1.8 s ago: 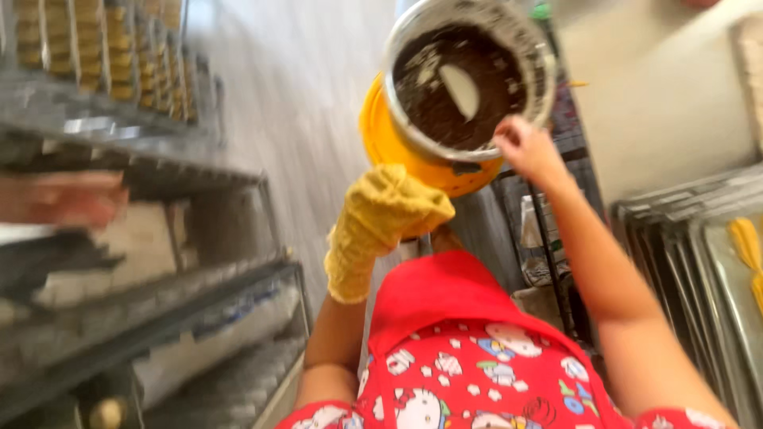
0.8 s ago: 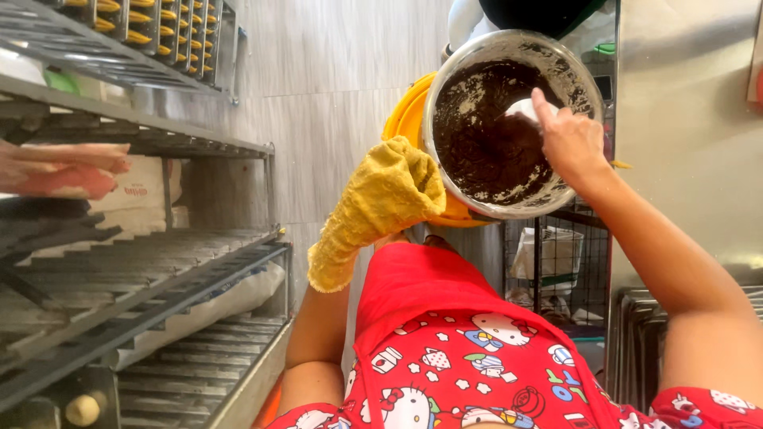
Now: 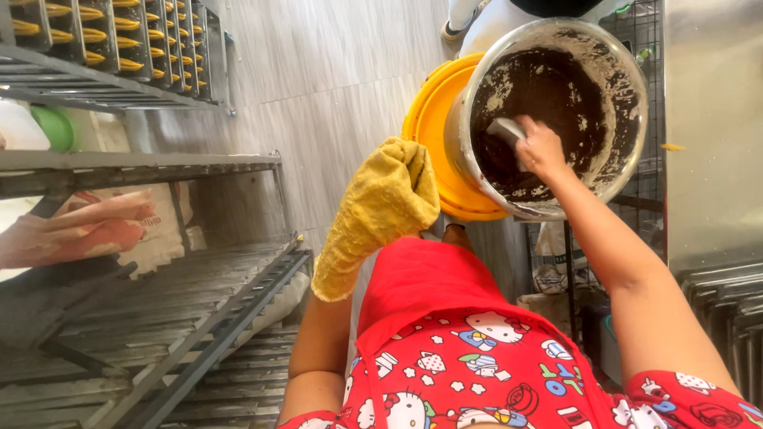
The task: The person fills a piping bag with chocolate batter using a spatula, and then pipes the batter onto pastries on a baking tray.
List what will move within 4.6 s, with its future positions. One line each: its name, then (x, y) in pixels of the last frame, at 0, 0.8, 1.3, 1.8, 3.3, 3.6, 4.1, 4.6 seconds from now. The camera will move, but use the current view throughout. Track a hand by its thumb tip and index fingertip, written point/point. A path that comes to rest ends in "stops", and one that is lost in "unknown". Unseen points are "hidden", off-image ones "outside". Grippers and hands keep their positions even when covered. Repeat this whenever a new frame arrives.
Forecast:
yellow cloth piping bag: (379, 211) (388, 200) (391, 204) (420, 227) (558, 293) (558, 305) (554, 296) (547, 280)
white plastic scraper spatula: (508, 135) (542, 126) (494, 164) (581, 167) outside outside outside outside
left hand: (426, 164)/(413, 181) (443, 162)/(428, 168) (442, 167)/(431, 172) (480, 197)/(466, 206) (642, 300)/(646, 287) (660, 312)/(671, 296) (646, 299)/(672, 284) (639, 281)/(660, 257)
right hand: (520, 141)/(515, 119) (546, 152)/(553, 115) (505, 162)/(493, 145) (578, 158)/(577, 149) outside outside outside outside

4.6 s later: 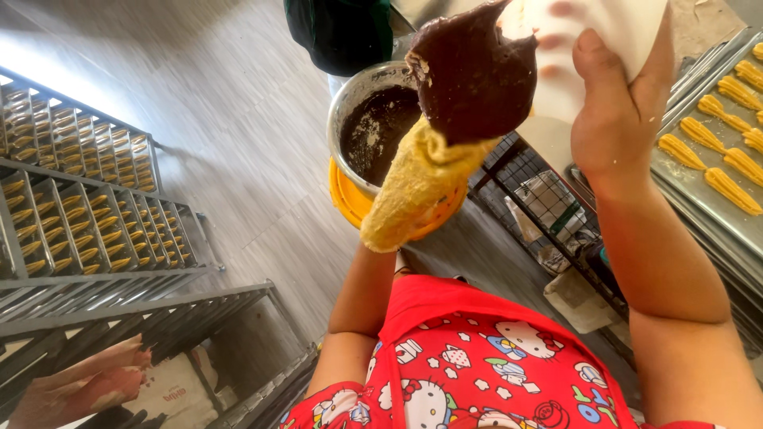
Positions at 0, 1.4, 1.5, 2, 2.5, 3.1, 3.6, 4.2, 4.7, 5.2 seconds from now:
yellow cloth piping bag: (420, 185) (409, 183) (409, 183) (421, 173) (416, 202) (408, 203) (419, 172) (410, 186) (399, 183) (407, 170)
white plastic scraper spatula: (570, 52) (559, 80) (571, 83) (550, 92) (488, 118) (516, 155) (602, 142) (530, 93) (505, 122) (569, 90)
left hand: (472, 142)/(465, 117) (467, 153)/(449, 116) (468, 155)/(450, 118) (473, 146)/(445, 109) (469, 180)/(459, 138) (461, 194)/(473, 158) (480, 177)/(470, 123) (465, 179)/(450, 130) (454, 178)/(444, 125) (462, 174)/(441, 118)
right hand: (592, 43)/outside (579, 82)/(603, 37) (587, 82)/(638, 36) (530, 132)/(571, 98) (516, 106)/(526, 72) (519, 163)/(588, 143) (581, 152)/(657, 126) (547, 91)/(566, 57) (534, 114)/(528, 83) (577, 93)/(627, 58)

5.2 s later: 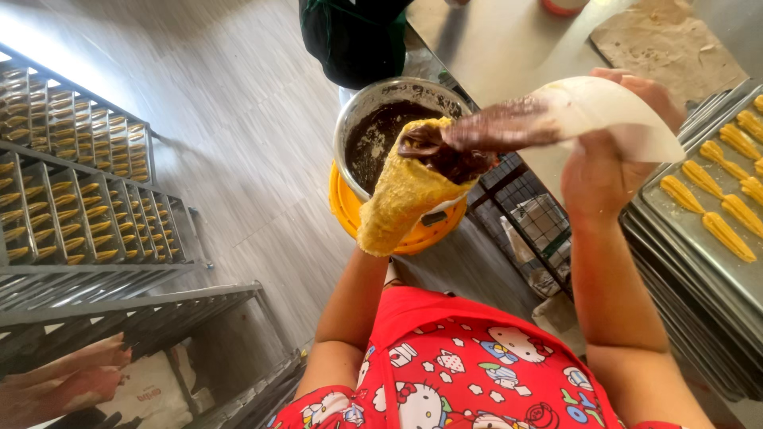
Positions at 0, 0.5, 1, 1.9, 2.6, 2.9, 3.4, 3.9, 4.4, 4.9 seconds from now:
yellow cloth piping bag: (416, 185) (428, 189) (414, 223) (427, 191) (425, 197) (428, 187) (431, 183) (445, 177) (478, 172) (475, 161)
white plastic scraper spatula: (578, 119) (553, 156) (496, 155) (576, 167) (566, 137) (610, 127) (605, 122) (631, 116) (691, 107) (699, 92)
left hand: (470, 191)/(453, 137) (485, 187)/(474, 138) (473, 190)/(468, 152) (481, 191)/(458, 137) (478, 187)/(467, 149) (476, 183)/(474, 145) (486, 158)/(484, 129) (505, 161)/(491, 103) (547, 171)/(543, 147) (524, 148)/(514, 114)
right hand: (585, 122)/(634, 93) (537, 165)/(590, 142) (530, 146)/(554, 122) (564, 177)/(631, 155) (570, 141)/(630, 118) (591, 142)/(662, 113) (589, 140)/(655, 112) (611, 135)/(680, 110) (664, 125)/(748, 100) (662, 116)/outside

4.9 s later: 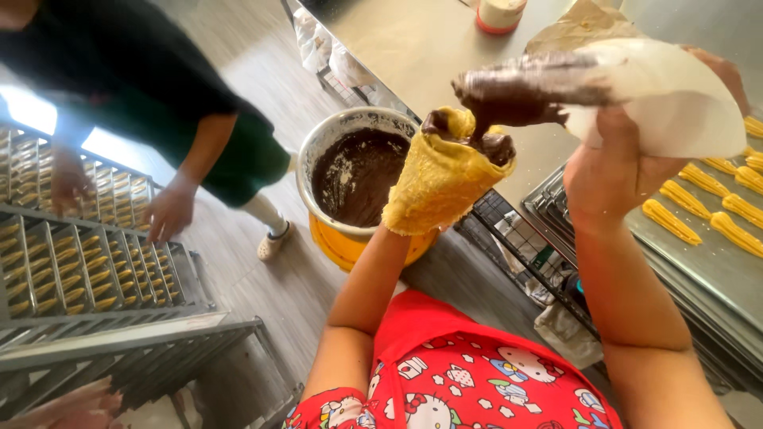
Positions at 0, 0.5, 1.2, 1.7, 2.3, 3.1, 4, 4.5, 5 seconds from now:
yellow cloth piping bag: (447, 170) (409, 161) (366, 188) (342, 168) (311, 199) (306, 207) (269, 237) (278, 175) (339, 172)
white plastic scraper spatula: (634, 93) (591, 50) (456, 87) (448, 71) (391, 125) hidden hidden (420, 160) (468, 53)
left hand: (490, 155)/(479, 125) (455, 164)/(437, 132) (416, 168)/(396, 147) (398, 133)/(366, 109) (328, 181)/(301, 167) (309, 207)/(285, 202) (256, 226)/(231, 230) (308, 173)/(273, 166) (383, 150)/(368, 134)
right hand: (606, 116)/(691, 80) (583, 82)/(635, 15) (460, 75)/(474, 49) (457, 67)/(491, 27) (403, 122)/(402, 94) (388, 226)/(386, 213) (373, 232)/(360, 224) (430, 166)/(409, 145) (492, 37)/outside

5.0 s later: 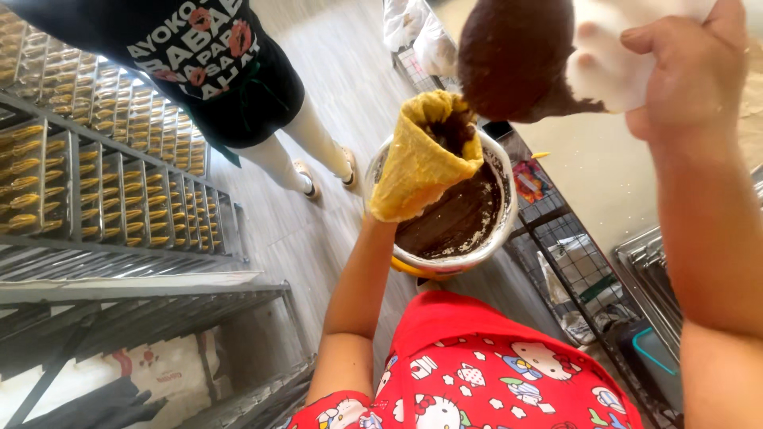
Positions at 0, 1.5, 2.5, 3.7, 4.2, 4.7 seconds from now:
yellow cloth piping bag: (427, 155) (437, 135) (453, 158) (467, 177) (450, 155) (443, 134)
white plastic scraper spatula: (602, 50) (581, 40) (610, 62) (614, 109) (649, 116) (596, 117)
left hand: (478, 140)/(469, 121) (491, 158)/(482, 105) (510, 147)/(489, 97) (526, 167)/(499, 112) (481, 158)/(468, 112) (477, 136)/(463, 90)
right hand: (639, 36)/outside outside/(611, 15) (633, 68)/(672, 21) (637, 119)/(701, 77) (669, 128)/(732, 103) (612, 119)/(658, 115)

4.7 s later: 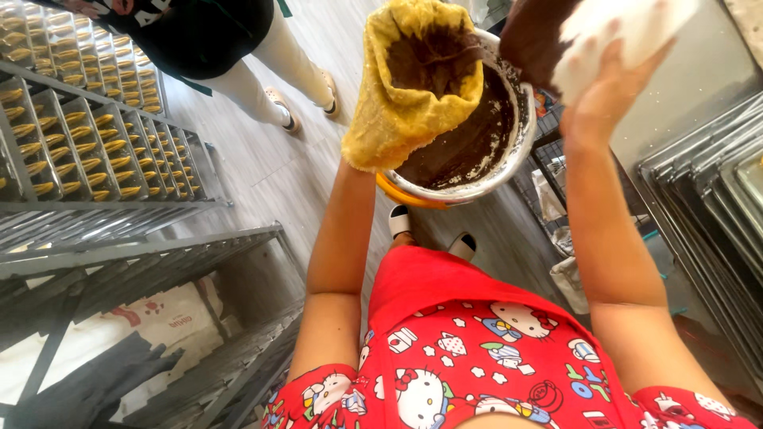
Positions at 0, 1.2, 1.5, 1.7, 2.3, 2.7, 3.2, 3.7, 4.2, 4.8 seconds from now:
yellow cloth piping bag: (412, 86) (444, 105) (448, 103) (451, 104) (454, 97) (417, 79) (398, 64) (439, 102) (435, 104) (442, 100)
white plastic scraper spatula: (602, 38) hidden hidden hidden hidden hidden (556, 49) outside outside outside
left hand: (453, 87)/(433, 23) (436, 121)/(419, 91) (434, 122)/(419, 92) (432, 122)/(419, 93) (424, 112)/(411, 82) (403, 87)/(385, 55) (424, 61)/(389, 27) (461, 111)/(434, 80) (470, 103)/(443, 66) (512, 102)/(484, 47)
right hand: (622, 40)/(678, 28) (450, 120)/(448, 100) (453, 124)/(449, 104) (454, 128)/(449, 111) (491, 134)/(481, 119) (469, 119)/(456, 106) (580, 54)/(557, 21) outside outside outside

